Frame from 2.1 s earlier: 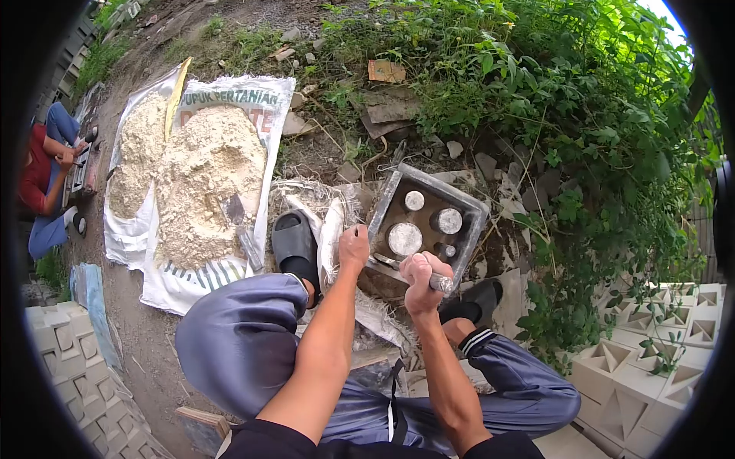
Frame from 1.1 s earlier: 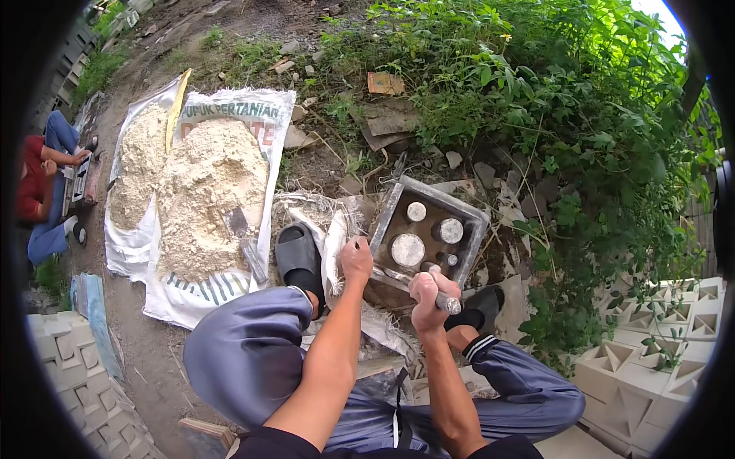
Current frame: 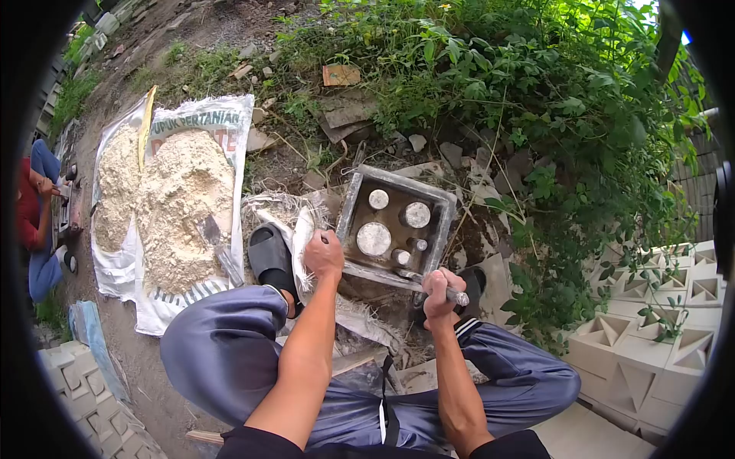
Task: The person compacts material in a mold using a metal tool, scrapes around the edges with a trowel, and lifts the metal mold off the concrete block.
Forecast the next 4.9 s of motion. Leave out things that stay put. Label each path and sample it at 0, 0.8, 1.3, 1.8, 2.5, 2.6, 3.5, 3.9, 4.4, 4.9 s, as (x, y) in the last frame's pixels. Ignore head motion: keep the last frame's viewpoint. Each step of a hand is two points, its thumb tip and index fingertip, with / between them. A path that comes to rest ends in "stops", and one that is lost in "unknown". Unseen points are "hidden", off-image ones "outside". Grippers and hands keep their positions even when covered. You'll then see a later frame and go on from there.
metal tamper tool: (432, 286) (439, 279) (414, 287) (405, 270) (388, 266) (392, 268) (369, 268) (357, 260) (356, 281) (402, 268)
right hand: (438, 270)/(434, 289) (445, 260)/(442, 283) (422, 275)/(423, 294) (409, 255)/(409, 276) (389, 252)/(393, 271) (395, 254)/(397, 276) (366, 258)/(366, 271) (351, 249)/(357, 263) (346, 269)/(351, 281) (403, 255)/(407, 273)

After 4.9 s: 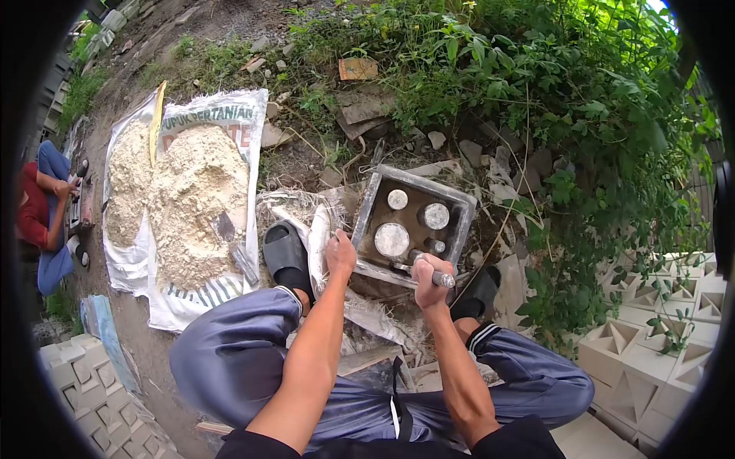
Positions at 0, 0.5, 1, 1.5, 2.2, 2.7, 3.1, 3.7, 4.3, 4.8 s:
metal tamper tool: (420, 273) (418, 281) (384, 281) (383, 261) (381, 277) (395, 224) (401, 192) (405, 189) (393, 222) (392, 248)
right hand: (423, 260)/(425, 278) (424, 273)/(429, 289) (398, 289)/(404, 303) (418, 261)/(419, 282) (379, 269)/(382, 282) (396, 206)/(391, 225) (404, 171)/(403, 193) (410, 169)/(410, 192) (390, 210)/(390, 226) (395, 238)/(388, 252)

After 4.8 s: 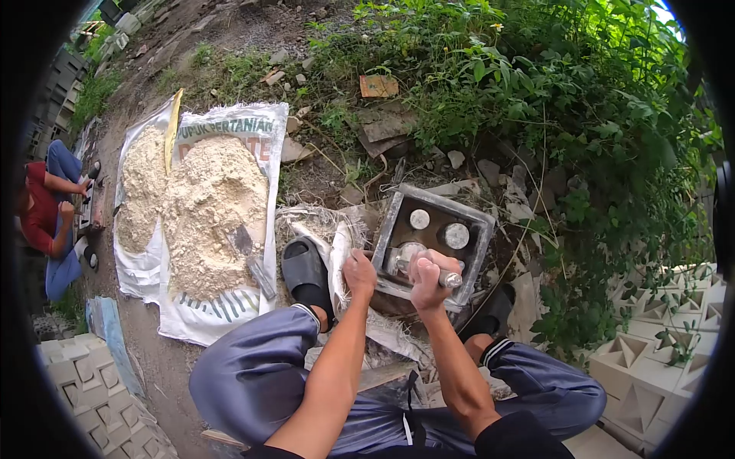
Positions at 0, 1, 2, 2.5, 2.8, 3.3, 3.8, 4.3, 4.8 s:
metal tamper tool: (420, 270) (530, 311) (477, 300) (492, 281) (492, 264) (515, 244) (492, 276) (495, 293) (491, 303)
left hand: (355, 246)/(367, 253) (380, 245)/(374, 250) (383, 245)/(378, 252) stops
right hand: (424, 259)/(415, 273) (544, 296)/(539, 318) (476, 294)/(474, 301) (496, 273)/(501, 289) (492, 254)/(497, 266) (518, 225)/(520, 241) (497, 261)/(498, 279) (499, 277)/(502, 297) (498, 296)/(496, 309)

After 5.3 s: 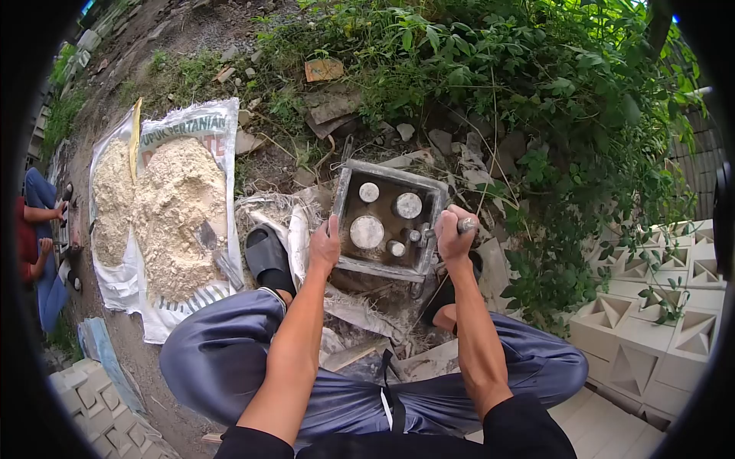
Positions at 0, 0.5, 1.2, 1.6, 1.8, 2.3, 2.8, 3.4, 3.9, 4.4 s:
metal tamper tool: (442, 231) (468, 211) (453, 186) (461, 204) (456, 197) (429, 189) (410, 183) (388, 163) (387, 161) (429, 183)
left hand: (333, 216)/(334, 224) (332, 216)/(332, 221) (335, 217)/(330, 215) (340, 212)/(332, 214) stops
right hand: (448, 211)/(452, 230) (473, 195)/(479, 216) (461, 156)/(461, 180) (476, 199)/(472, 222) (485, 185)/(477, 213) (443, 179)/(442, 199) (420, 176)/(421, 199) (393, 149)/(398, 171) (383, 148)/(389, 163) (436, 175)/(435, 186)

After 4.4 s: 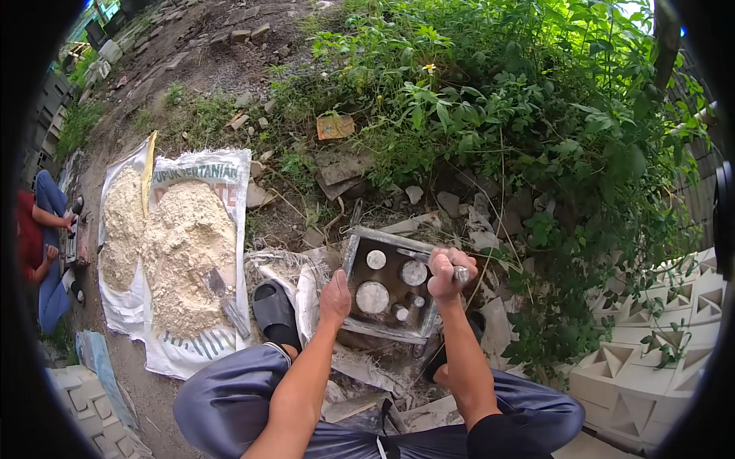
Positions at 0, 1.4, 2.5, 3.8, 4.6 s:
metal tamper tool: (433, 263) (451, 256) (425, 346) (372, 338) (465, 369)
left hand: (342, 274)/(344, 275) (342, 267)/(345, 275) (342, 271)/(345, 274) (335, 283)/(338, 290) (327, 304)/(325, 313)
right hand: (440, 256)/(439, 265) (463, 237)/(463, 254) (431, 335)/(428, 350) (369, 334)/(372, 346) (485, 353)/(486, 374)

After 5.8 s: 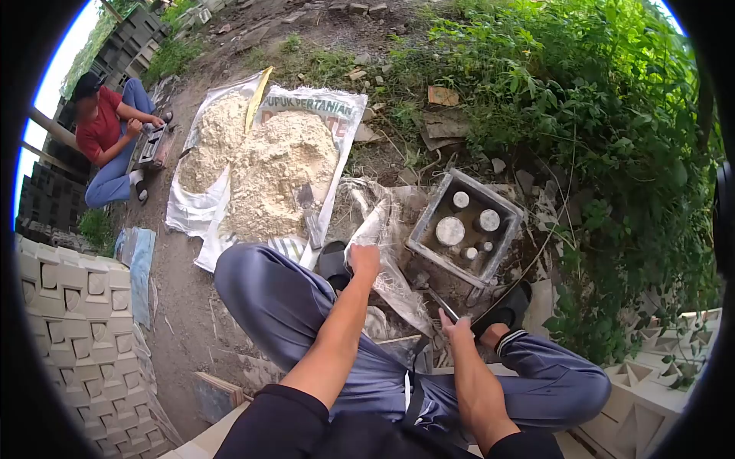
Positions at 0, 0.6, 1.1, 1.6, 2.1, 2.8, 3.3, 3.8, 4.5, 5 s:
metal tamper tool: (442, 303) (427, 288) stops
left hand: (373, 261)/(372, 254) (371, 260)/(369, 253) (402, 201)/(399, 205) (415, 192)/(418, 196) (428, 181)/(429, 185) (401, 198)/(411, 177) (406, 214)/(422, 205) (401, 236)/(418, 220) (400, 234)/(402, 223) (435, 239)/(434, 230)
right hand: (461, 316)/(451, 309) (433, 301)/(438, 291) (495, 270)/(490, 283) (483, 265)/(489, 267) stops

